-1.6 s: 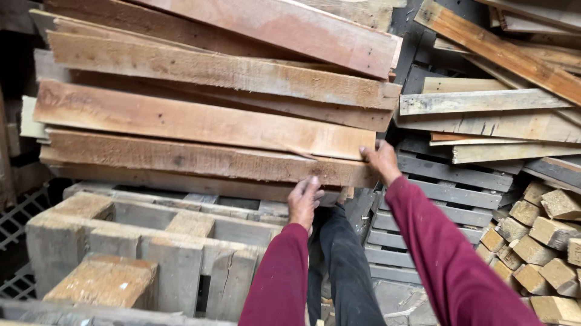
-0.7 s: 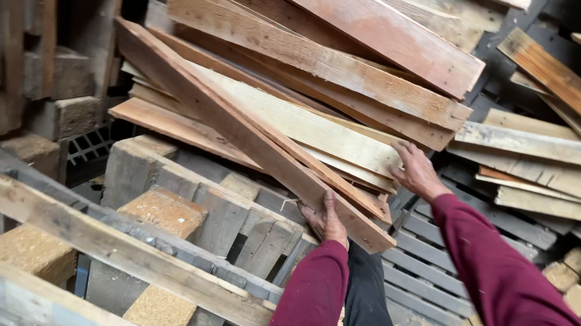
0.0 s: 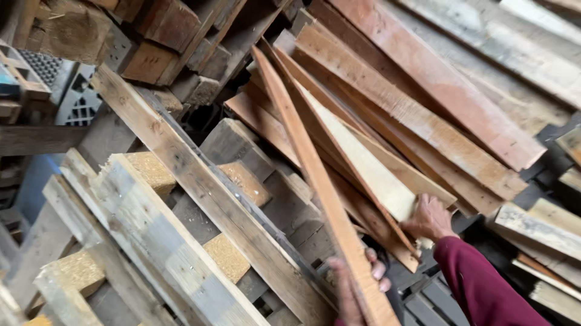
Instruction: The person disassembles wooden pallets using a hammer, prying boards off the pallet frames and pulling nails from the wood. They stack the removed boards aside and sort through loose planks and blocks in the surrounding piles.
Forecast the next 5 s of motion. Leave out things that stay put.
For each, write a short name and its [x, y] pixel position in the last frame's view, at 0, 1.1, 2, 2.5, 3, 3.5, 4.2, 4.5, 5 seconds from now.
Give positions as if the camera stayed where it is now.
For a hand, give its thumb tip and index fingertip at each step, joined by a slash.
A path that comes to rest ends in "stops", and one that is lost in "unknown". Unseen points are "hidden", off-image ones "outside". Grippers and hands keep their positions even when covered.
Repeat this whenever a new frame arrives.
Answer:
reddish-brown wooden plank: [322, 195] [318, 321] [344, 321] outside [186, 269] [172, 307] outside outside outside
pale cream wooden plank: [363, 163] outside outside outside outside outside outside outside hidden
left hand: [330, 258]/[363, 251] [327, 321]/[362, 318] outside outside outside outside outside outside outside
right hand: [392, 225]/[415, 198] outside outside outside outside outside [199, 253]/[212, 236] [214, 256]/[225, 236] unknown

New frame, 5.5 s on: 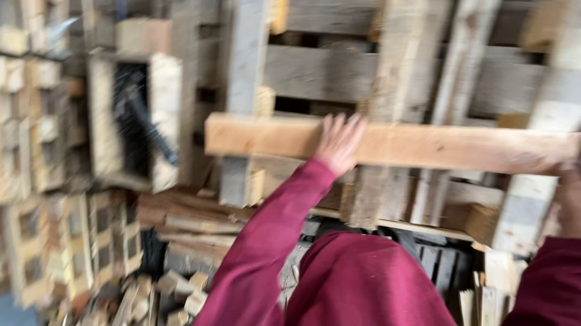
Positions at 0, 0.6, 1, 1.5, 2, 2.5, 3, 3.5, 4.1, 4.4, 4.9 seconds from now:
reddish-brown wooden plank: [395, 145] [374, 101] [386, 40] [376, 42] [365, 1] stops
pale cream wooden plank: hidden [450, 210] [450, 210] [450, 210] [450, 210] [377, 206] [385, 233] [375, 227] [372, 224] [362, 223] [350, 202]
left hand: [351, 158]/[367, 113] [366, 136]/[373, 73] [417, 63]/[396, 9] [414, 62]/[387, 17] [415, 98]/[405, 70] [344, 224]/[345, 178] [357, 250]/[365, 212] [477, 270]/[504, 238] [465, 257]/[487, 234] [472, 258]/[490, 235] [510, 258]/[522, 214]
right hand: [566, 165]/[567, 163] outside outside outside outside [517, 229]/[524, 225] [532, 263]/[530, 258] [511, 266]/[481, 259] [489, 246]/[457, 230] [501, 248]/[469, 227] [498, 248]/[475, 249]

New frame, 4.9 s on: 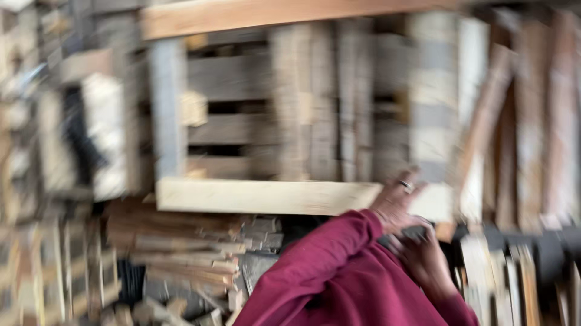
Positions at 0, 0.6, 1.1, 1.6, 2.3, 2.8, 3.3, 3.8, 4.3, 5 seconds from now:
pale cream wooden plank: [295, 197] [255, 184] stops
claw hammer with black grip: [83, 140] [83, 140] [83, 140] [83, 140] [83, 140] [83, 140] [83, 140] [83, 140] [83, 140] [160, 128]
handful of dark nails: hidden hidden hidden hidden [78, 165] [73, 176] [75, 164] [83, 155] [86, 160] [64, 146]
left hand: [428, 224]/[429, 180] [104, 195]/[109, 190] [52, 189]/[52, 185] [66, 186]/[66, 183] [63, 170]/[65, 165] [49, 175]/[69, 172] [51, 164]/[57, 159] [64, 154]/[65, 145] [70, 162]/[76, 155] [60, 146]/[65, 140]
right hand: [426, 221]/[407, 225] [166, 174]/[171, 172] [69, 176]/[55, 178] [100, 171]/[100, 168] [47, 149]/[45, 151] [101, 165]/[97, 164] [66, 138]/[74, 137] [58, 132]/[61, 132] [91, 138]/[87, 125] [171, 159]/[177, 150]

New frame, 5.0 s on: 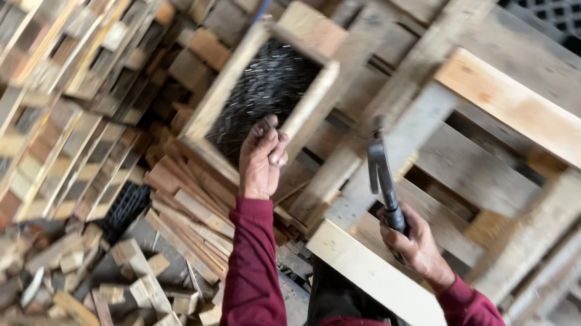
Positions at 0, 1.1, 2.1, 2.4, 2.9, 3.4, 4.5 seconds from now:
claw hammer with black grip: [387, 190] outside outside outside outside outside outside
handful of dark nails: [270, 134] outside outside outside outside outside outside
left hand: [269, 133]/[274, 127] outside outside outside outside outside outside
right hand: [382, 234]/[379, 218] outside outside outside outside outside outside

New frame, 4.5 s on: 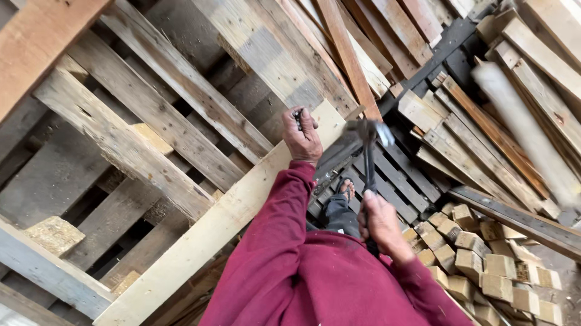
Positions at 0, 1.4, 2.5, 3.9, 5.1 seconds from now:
claw hammer with black grip: [369, 172] [280, 190] [73, 277] [128, 288] [96, 294]
handful of dark nails: [299, 119] [200, 256] [140, 292] [158, 266] [104, 304]
left hand: [306, 111]/[304, 108] [177, 252]/[182, 251] [125, 290]/[135, 280] [148, 260]/[147, 257] [97, 299]/[104, 297]
right hand: [371, 182]/[367, 201] [291, 203]/[304, 206] [75, 281]/[99, 260] [98, 285]/[91, 262] [93, 283]/[105, 303]

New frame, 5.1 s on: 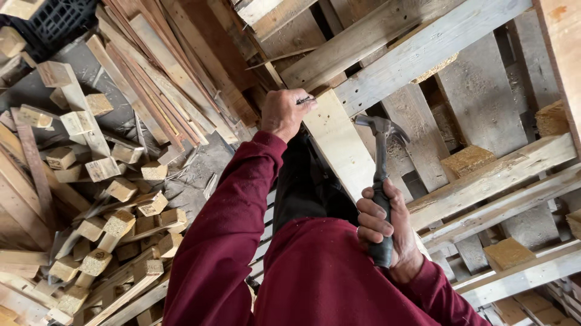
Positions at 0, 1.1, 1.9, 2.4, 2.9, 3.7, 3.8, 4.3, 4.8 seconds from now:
claw hammer with black grip: [381, 181] [357, 164] [362, 156] [377, 149] [375, 154] [379, 150] [415, 133] [377, 148] [507, 193]
handful of dark nails: [304, 101] [282, 94] [305, 116] [307, 112] [299, 115] [310, 125] [312, 126] [319, 132] hidden
left hand: [316, 101]/[310, 100] [299, 87]/[298, 86] [313, 106]/[311, 100] [314, 108]/[313, 103] [312, 107]/[310, 102] [297, 119]/[307, 120] [301, 118]/[308, 118] [320, 115]/[312, 109] [295, 123]/[306, 123]
right hand: [394, 183]/[376, 197] [357, 185]/[359, 191] [368, 185]/[369, 186] [378, 186]/[372, 183] [375, 184]/[373, 185] [382, 184]/[379, 185] [402, 190]/[393, 188] [386, 183]/[386, 180] [418, 190]/[400, 175]

